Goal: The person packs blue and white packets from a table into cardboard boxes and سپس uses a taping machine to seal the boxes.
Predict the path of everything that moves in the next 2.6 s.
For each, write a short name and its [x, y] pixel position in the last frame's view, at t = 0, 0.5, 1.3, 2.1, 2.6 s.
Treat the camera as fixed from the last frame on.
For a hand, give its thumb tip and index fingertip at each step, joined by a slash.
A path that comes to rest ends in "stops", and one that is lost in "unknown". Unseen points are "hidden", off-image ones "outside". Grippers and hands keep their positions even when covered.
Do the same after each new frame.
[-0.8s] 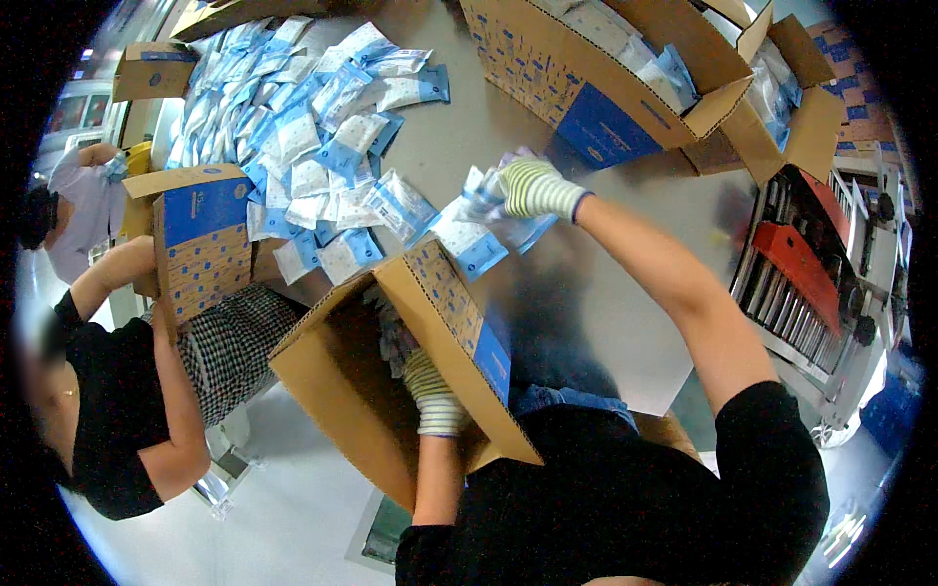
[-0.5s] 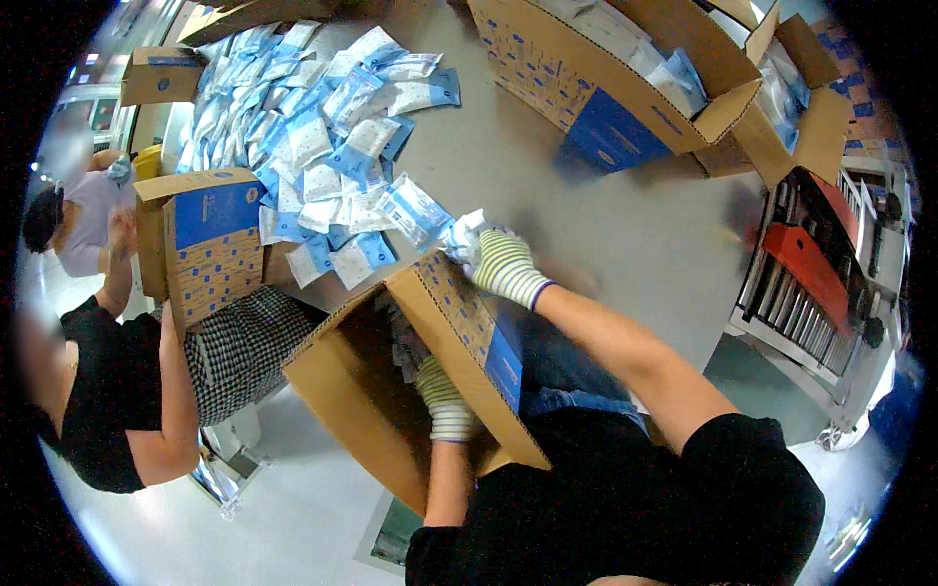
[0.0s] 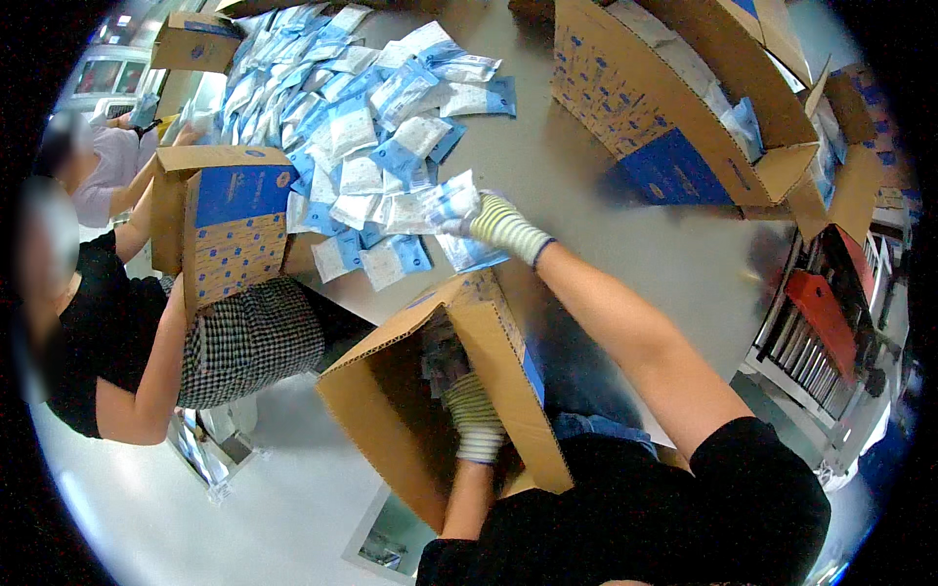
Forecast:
open cardboard box with blue print: [440, 396] [450, 390] [446, 397] [481, 366] [493, 419]
bunch of blue and white packets: [451, 204] [516, 201] [522, 231] [423, 327] hidden
left hand: [500, 378]/[484, 364] [497, 365]/[474, 331] [488, 383]/[477, 372] [496, 330]/[477, 312] [431, 472]/[408, 444]
right hand: [444, 230]/[459, 201] [530, 204]/[528, 169] [535, 239]/[513, 195] [443, 355]/[429, 322] [540, 474]/[544, 435]

